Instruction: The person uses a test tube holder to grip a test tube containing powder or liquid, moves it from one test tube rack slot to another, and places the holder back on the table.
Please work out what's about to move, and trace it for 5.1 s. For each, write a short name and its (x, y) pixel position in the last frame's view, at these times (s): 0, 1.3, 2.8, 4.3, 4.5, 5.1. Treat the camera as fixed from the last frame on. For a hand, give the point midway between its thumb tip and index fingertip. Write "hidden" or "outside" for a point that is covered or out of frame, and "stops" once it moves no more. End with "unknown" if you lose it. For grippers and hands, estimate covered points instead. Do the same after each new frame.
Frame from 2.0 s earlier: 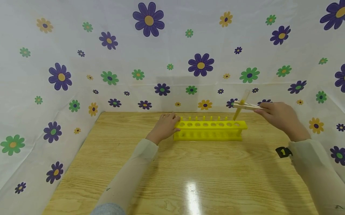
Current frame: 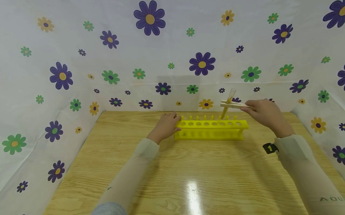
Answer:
glass test tube with yellow contents: (227, 105) (221, 106) (212, 107) (208, 112) (208, 114) (208, 117)
wooden test tube holder clamp: (236, 105) (230, 106) (220, 107) (217, 113) (217, 114) (216, 117)
right hand: (232, 108) (227, 108) (217, 108) (214, 117) (214, 118) (214, 122)

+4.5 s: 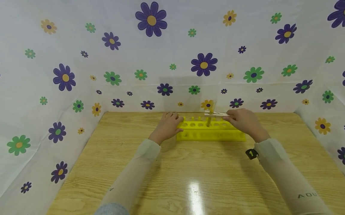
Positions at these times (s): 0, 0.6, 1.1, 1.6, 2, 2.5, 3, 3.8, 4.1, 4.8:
glass test tube with yellow contents: (210, 114) (210, 118) (210, 120) (209, 121) stops
wooden test tube holder clamp: (219, 115) (219, 118) (218, 119) (217, 121) stops
right hand: (216, 118) (216, 122) (215, 122) (214, 122) stops

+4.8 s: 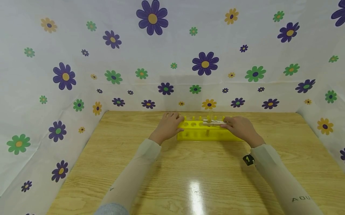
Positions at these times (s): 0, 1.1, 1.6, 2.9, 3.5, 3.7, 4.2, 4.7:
wooden test tube holder clamp: (217, 122) (218, 123) (218, 123) (220, 122) (219, 121) (218, 119) (218, 116) (218, 114)
right hand: (214, 124) (215, 125) (215, 125) (216, 123) (216, 123) (216, 122) (216, 119) (216, 117)

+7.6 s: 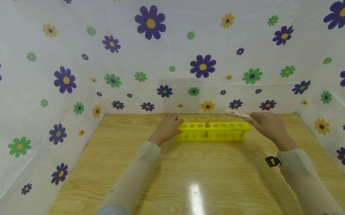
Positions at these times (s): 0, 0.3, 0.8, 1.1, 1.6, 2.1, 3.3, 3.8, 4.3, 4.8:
wooden test tube holder clamp: (239, 115) (242, 115) (249, 114) (252, 115) (258, 112) (263, 113) (266, 117) (272, 118) (276, 121) (278, 124)
right hand: (237, 118) (240, 119) (246, 119) (249, 119) (253, 117) (257, 117) (259, 119) (263, 121) (267, 125) (268, 129)

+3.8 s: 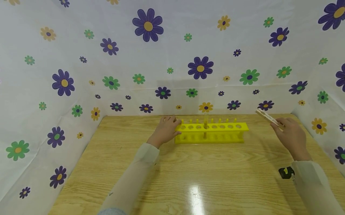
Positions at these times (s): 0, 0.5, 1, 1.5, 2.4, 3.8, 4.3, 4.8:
wooden test tube holder clamp: (270, 118) (273, 121) (276, 125) (277, 129) (277, 135) (277, 139) stops
right hand: (261, 122) (265, 125) (267, 129) (268, 133) (271, 141) (270, 145) stops

